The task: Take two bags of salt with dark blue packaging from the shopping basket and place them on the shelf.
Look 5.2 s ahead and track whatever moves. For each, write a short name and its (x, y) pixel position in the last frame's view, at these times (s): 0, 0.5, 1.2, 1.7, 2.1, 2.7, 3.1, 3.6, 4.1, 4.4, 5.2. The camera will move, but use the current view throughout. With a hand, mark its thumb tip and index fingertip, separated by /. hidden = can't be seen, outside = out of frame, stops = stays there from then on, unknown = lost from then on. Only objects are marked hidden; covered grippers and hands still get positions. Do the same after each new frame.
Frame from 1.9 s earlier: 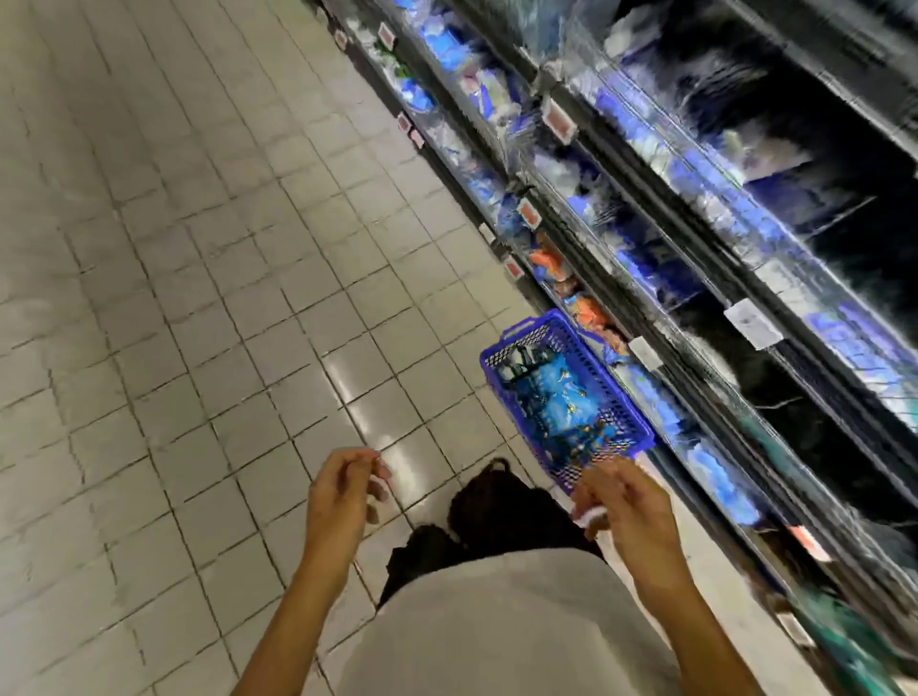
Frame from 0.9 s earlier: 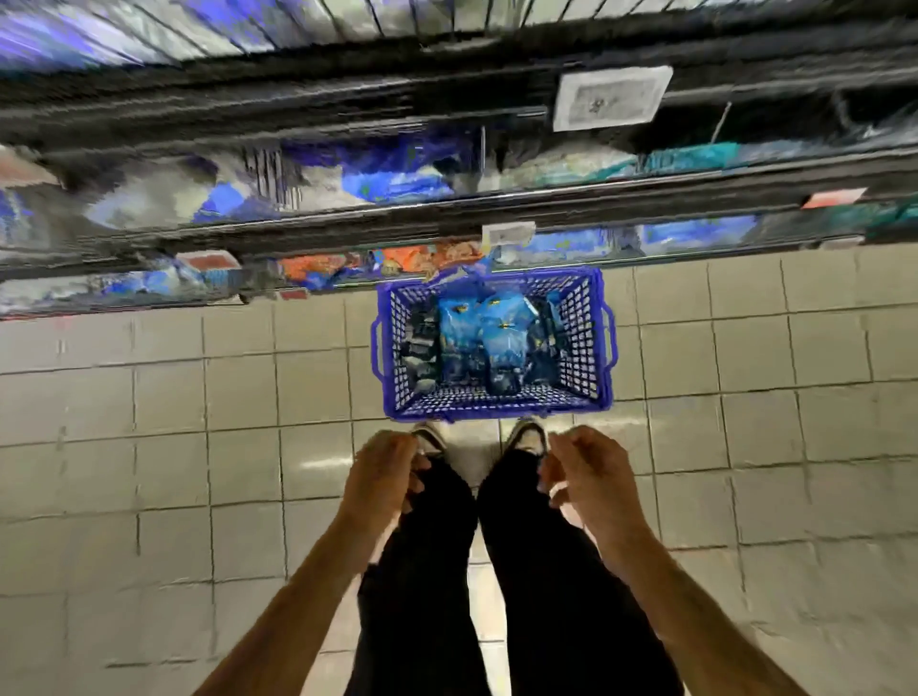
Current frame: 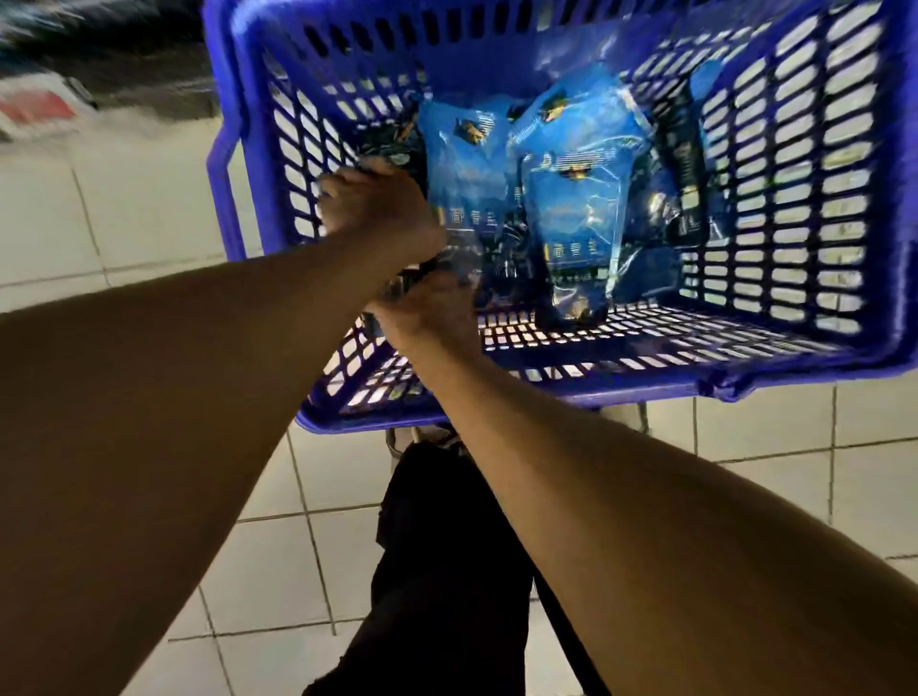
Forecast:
dark blue salt bag: (378, 218) (367, 247) hidden hidden hidden hidden hidden hidden hidden hidden hidden
dark blue salt bag: (427, 266) (477, 260) hidden hidden hidden hidden hidden hidden hidden hidden hidden

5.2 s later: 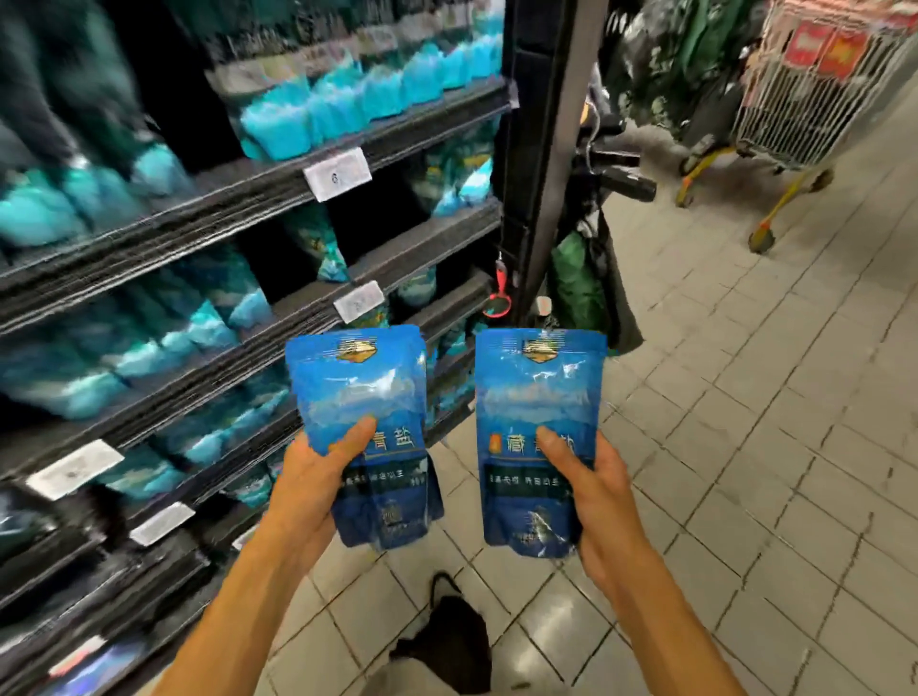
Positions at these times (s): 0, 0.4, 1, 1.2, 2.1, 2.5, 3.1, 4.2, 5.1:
dark blue salt bag: (364, 433) (207, 257) outside outside outside outside outside hidden hidden
dark blue salt bag: (538, 441) (385, 268) outside outside outside outside outside hidden hidden
left hand: (370, 419)/(367, 398) (226, 269)/(224, 265) outside outside outside outside outside outside outside
right hand: (538, 438)/(538, 418) (382, 256)/(384, 246) outside outside outside outside outside (153, 287)/(165, 293) (260, 571)/(271, 568)

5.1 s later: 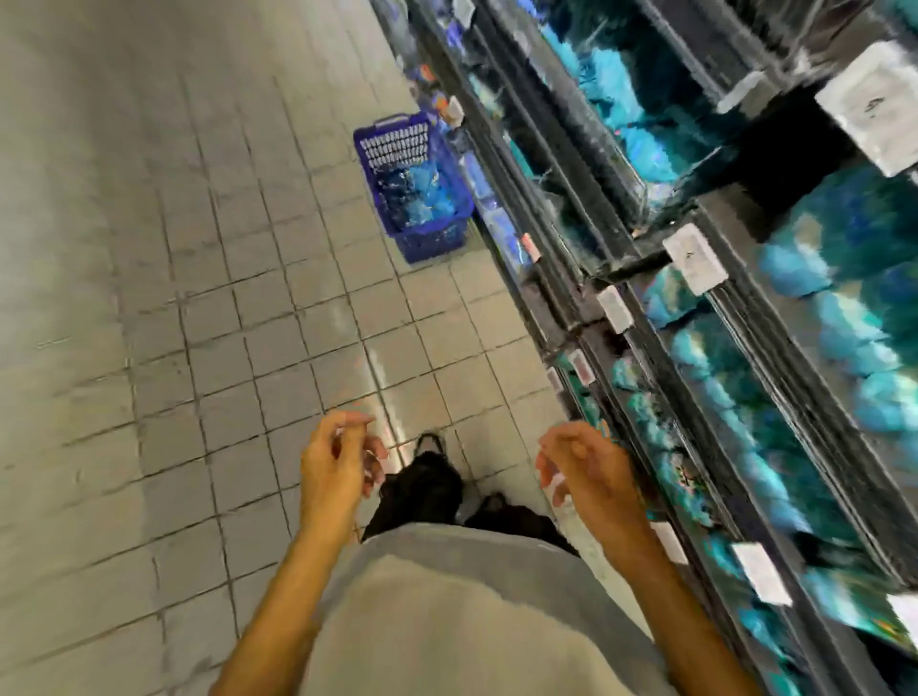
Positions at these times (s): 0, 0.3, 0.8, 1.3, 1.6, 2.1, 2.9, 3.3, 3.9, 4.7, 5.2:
dark blue salt bag: hidden hidden hidden hidden hidden hidden hidden (401, 119) (401, 119) (408, 151) (390, 107)
dark blue salt bag: hidden hidden hidden hidden hidden hidden hidden (409, 182) (409, 182) (416, 204) (400, 164)
left hand: (356, 421)/(373, 422) (234, 442)/(248, 435) (123, 297)/(135, 288) (113, 147)/(128, 147) (65, 101)/(80, 103) (34, 9)/(48, 10) outside (325, 9)/(323, 14) (396, 163)/(391, 169) (410, 197)/(407, 189) (390, 161)/(395, 164)
right hand: (543, 439)/(543, 449) (398, 350)/(397, 358) (295, 254)/(285, 256) (306, 153)/(290, 143) (228, 40)/(225, 43) outside (289, 2)/outside (338, 74)/(331, 67) (406, 197)/(404, 204) (406, 211)/(413, 224) (403, 172)/(403, 178)

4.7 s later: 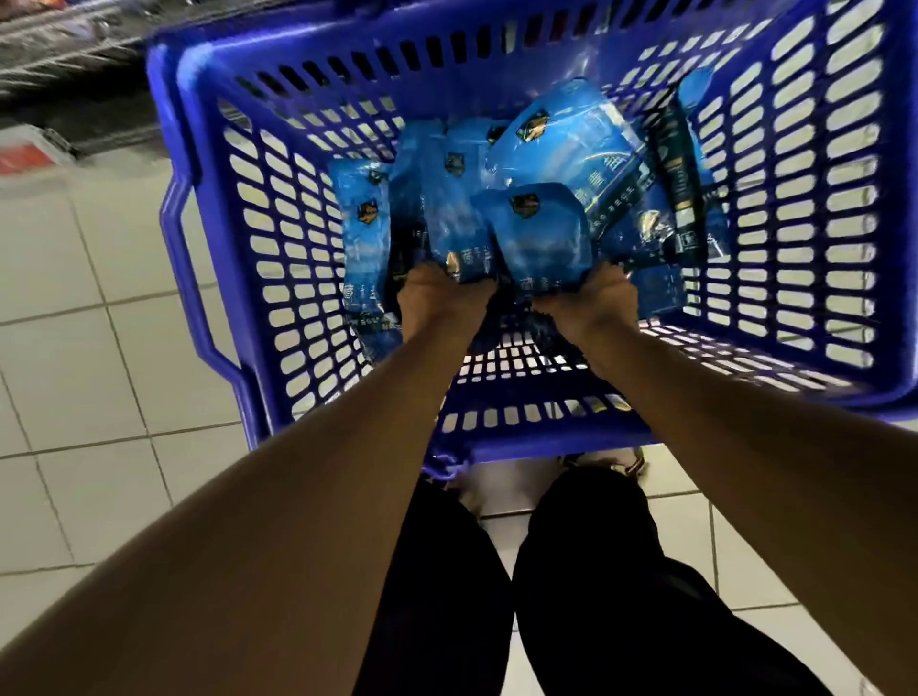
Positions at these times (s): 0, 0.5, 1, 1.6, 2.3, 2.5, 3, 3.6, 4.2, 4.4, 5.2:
dark blue salt bag: (462, 230) (478, 336) hidden hidden hidden hidden hidden hidden hidden hidden hidden
dark blue salt bag: (542, 258) (667, 304) hidden hidden hidden hidden hidden hidden hidden hidden hidden
left hand: (492, 277)/(448, 281) (488, 348)/(476, 320) unknown
right hand: (529, 297)/(564, 282) (636, 292)/(593, 293) unknown

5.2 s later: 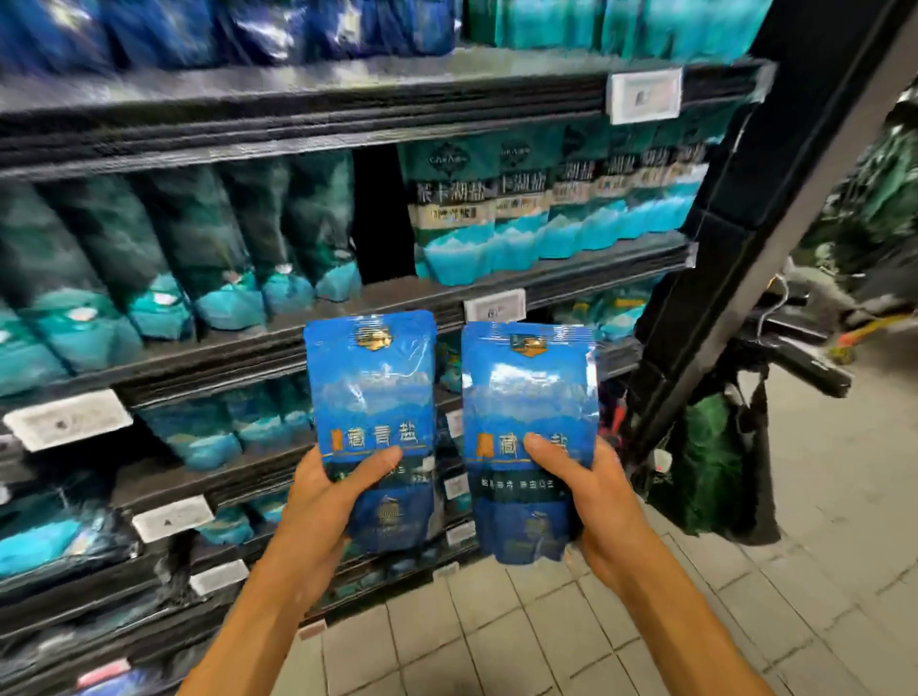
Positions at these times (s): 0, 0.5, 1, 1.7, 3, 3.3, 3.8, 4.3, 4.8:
dark blue salt bag: (376, 431) (275, 191) outside outside outside outside hidden hidden hidden
dark blue salt bag: (528, 439) (454, 175) outside outside outside outside hidden hidden hidden
left hand: (399, 457)/(386, 429) (324, 216)/(297, 186) outside (366, 22)/(310, 36) (225, 44)/(258, 66) (145, 365)/(189, 365) outside outside unknown
right hand: (525, 441)/(521, 418) (460, 168)/(445, 153) outside (450, 4)/outside outside (381, 266)/(374, 282) (411, 530)/(408, 546) outside outside

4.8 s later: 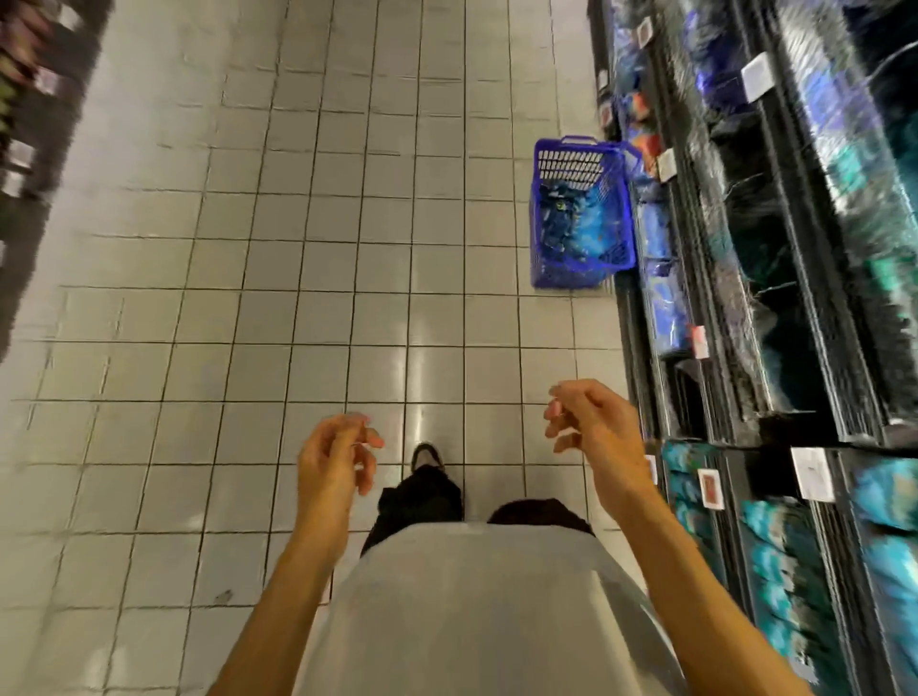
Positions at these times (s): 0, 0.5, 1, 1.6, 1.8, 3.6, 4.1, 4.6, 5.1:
dark blue salt bag: hidden hidden hidden hidden hidden (572, 194) (562, 203) (563, 198) (581, 177)
dark blue salt bag: hidden hidden hidden hidden hidden (587, 248) (580, 248) (570, 230) (579, 189)
left hand: (357, 420)/(372, 424) (399, 187)/(412, 192) (372, 64)/(383, 73) outside outside (558, 193)/(562, 190) (553, 220)/(553, 194) (560, 217)/(555, 206) (594, 168)/(582, 185)
right hand: (560, 392)/(547, 397) (590, 293)/(582, 288) (550, 59)/(542, 62) outside outside (572, 249)/(596, 266) (568, 244)/(578, 263) (559, 227)/(567, 230) (569, 181)/(576, 187)

